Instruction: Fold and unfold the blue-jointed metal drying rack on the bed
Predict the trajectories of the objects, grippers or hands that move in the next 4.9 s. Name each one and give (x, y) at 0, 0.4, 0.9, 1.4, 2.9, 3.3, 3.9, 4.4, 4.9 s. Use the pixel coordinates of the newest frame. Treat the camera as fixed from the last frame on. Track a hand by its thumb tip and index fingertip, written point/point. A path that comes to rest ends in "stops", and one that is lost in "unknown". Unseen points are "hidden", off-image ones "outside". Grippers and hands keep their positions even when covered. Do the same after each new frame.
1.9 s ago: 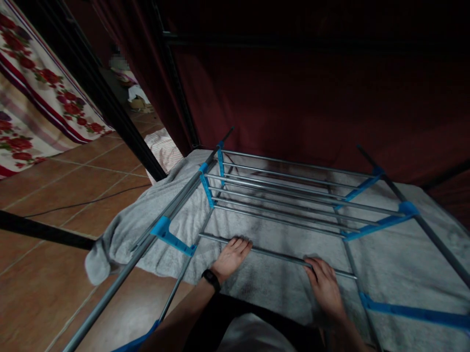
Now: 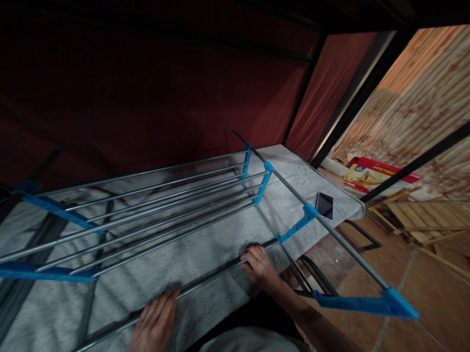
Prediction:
loose metal rod: (206, 279) (207, 280) (204, 286) (217, 284) (215, 280) (216, 281) stops
left hand: (172, 309)/(180, 294) (170, 314)/(180, 295) (174, 312)/(184, 293) (175, 321)/(188, 297) outside outside outside outside outside
right hand: (244, 263)/(240, 263) (245, 264)/(241, 264) (247, 267)/(238, 264) (246, 275)/(239, 273) (246, 271)/(240, 269) (247, 273)/(241, 272) stops

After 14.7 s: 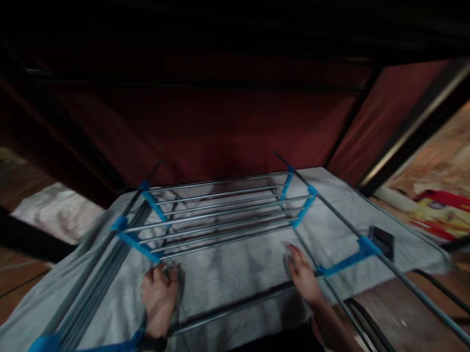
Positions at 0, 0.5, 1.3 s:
left hand: (173, 269)/(166, 268) (207, 308)/(210, 305) (217, 320)/(212, 313)
right hand: (292, 261)/(289, 248) (279, 295)/(275, 284) (280, 300)/(274, 293)

